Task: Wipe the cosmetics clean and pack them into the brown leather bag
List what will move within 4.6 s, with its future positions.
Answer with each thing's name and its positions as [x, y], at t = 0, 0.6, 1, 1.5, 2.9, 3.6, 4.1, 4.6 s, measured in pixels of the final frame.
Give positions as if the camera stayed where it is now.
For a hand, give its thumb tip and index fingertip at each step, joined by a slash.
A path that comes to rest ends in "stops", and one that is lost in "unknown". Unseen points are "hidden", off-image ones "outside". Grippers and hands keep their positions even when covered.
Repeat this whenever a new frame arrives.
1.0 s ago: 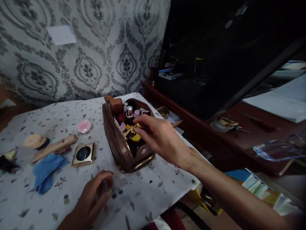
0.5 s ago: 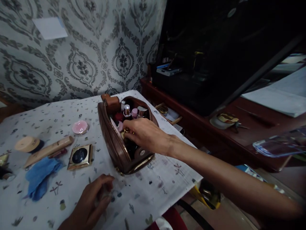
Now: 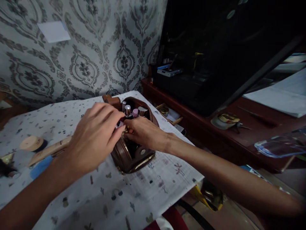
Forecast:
shiny gold lipstick tube: [126, 130] [128, 132] hidden hidden hidden [124, 127] [124, 120] [125, 102]
left hand: [121, 124]/[122, 121] [121, 127]/[124, 128] [123, 125]/[124, 127] [121, 126]/[124, 130] [122, 130]/[125, 135] [120, 123]/[119, 125] [119, 116]/[115, 119] [115, 88]/[111, 92]
right hand: [127, 133]/[126, 133] [133, 136]/[133, 137] [145, 149]/[144, 153] [142, 154]/[140, 155] [140, 142]/[137, 146] [135, 145]/[132, 147] [129, 144]/[128, 140] [114, 134]/[119, 130]

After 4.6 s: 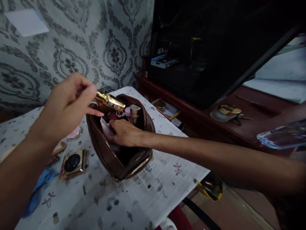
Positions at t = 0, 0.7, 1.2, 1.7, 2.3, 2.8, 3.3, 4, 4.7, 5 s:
shiny gold lipstick tube: [109, 102] [88, 103] [76, 102] [81, 107] [86, 118] [92, 124] [111, 109] [127, 118] [126, 114] [126, 112]
pale pink squeeze tube: [107, 130] [107, 118] [100, 122] [101, 125] [106, 133] [110, 134] [127, 125] [135, 126] [135, 129] [132, 130]
left hand: [94, 85]/[90, 90] [108, 109]/[107, 112] [95, 105]/[93, 110] [98, 112]/[96, 114] [104, 126]/[100, 129] [111, 129]/[103, 135] [131, 112]/[131, 121] [134, 120]/[133, 119] [133, 116]/[134, 116] [132, 115]/[133, 117]
right hand: [105, 138]/[110, 133] [103, 128]/[105, 128] [126, 150]/[124, 153] [123, 147]/[116, 147] [118, 128]/[109, 130] [121, 117]/[108, 118] [150, 108]/[138, 110] [144, 119]/[140, 116] [149, 121]/[138, 112] [144, 119]/[140, 119]

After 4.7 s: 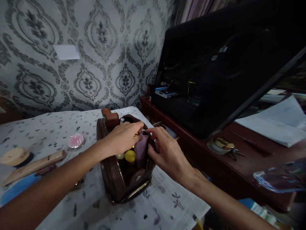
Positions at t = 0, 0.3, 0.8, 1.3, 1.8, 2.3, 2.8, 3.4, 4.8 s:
shiny gold lipstick tube: [133, 134] [133, 132] [127, 129] [119, 126] [123, 141] [138, 131] [142, 135] [140, 137] hidden
pale pink squeeze tube: [142, 149] [139, 150] [140, 153] [137, 147] hidden hidden hidden hidden [137, 144]
left hand: [138, 136]/[139, 137] [138, 135]/[139, 137] [140, 135]/[141, 135] [138, 116]/[131, 119] [133, 112]/[136, 116] unknown
right hand: [152, 144]/[143, 134] [148, 141]/[144, 140] [148, 142]/[146, 140] [145, 140]/[143, 141] [120, 138]/[120, 129] [136, 141]/[140, 134] [139, 143]/[144, 137] [138, 146]/[137, 135] [117, 153]/[111, 152]

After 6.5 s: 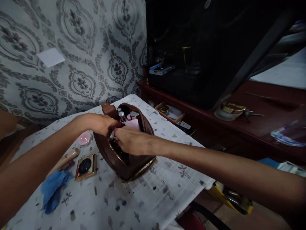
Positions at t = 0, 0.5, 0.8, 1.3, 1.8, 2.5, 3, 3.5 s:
blue cleaning cloth: [54, 188] [54, 188] [54, 188] [54, 188] [54, 188] [47, 189] [50, 185] [49, 189]
left hand: [106, 137]/[111, 133] [116, 137]/[112, 133] [108, 110]/[107, 112] [79, 152]/[81, 149] [61, 174]/[66, 169] [62, 179]/[64, 174] [63, 177]/[62, 170] [57, 177]/[62, 177]
right hand: [121, 143]/[117, 144] [142, 136]/[134, 139] [147, 156]/[134, 146] [149, 167]/[139, 164] [139, 169]/[129, 167] [64, 222]/[56, 228] [73, 198]/[67, 201] [74, 197]/[71, 197]

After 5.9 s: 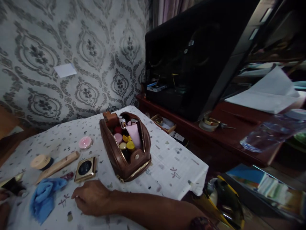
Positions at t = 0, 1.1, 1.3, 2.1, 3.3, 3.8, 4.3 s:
blue cleaning cloth: [45, 197] [45, 197] [45, 197] [45, 197] [20, 206] [66, 190] hidden
gold lipstick with black band: hidden hidden hidden [73, 179] [74, 182] [78, 186] [82, 189]
right hand: [74, 202]/[72, 197] [78, 206]/[75, 202] [78, 203]/[75, 200] [73, 188]/[74, 184] [76, 191]/[75, 184] [75, 184]/[79, 182] [81, 180]/[81, 178]

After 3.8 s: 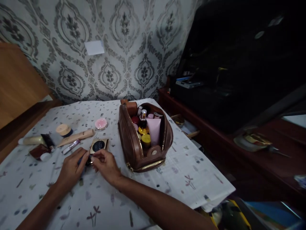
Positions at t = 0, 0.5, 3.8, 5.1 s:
blue cleaning cloth: [81, 161] hidden [125, 151] hidden
gold lipstick with black band: [90, 160] [93, 163] [161, 128] hidden
left hand: [89, 153]/[88, 161] [90, 157]/[90, 163] [116, 149]/[133, 139] [126, 145]/[141, 132]
right hand: [89, 158]/[92, 157] [94, 157]/[94, 155] [164, 135]/[164, 129] [138, 136]/[134, 141]

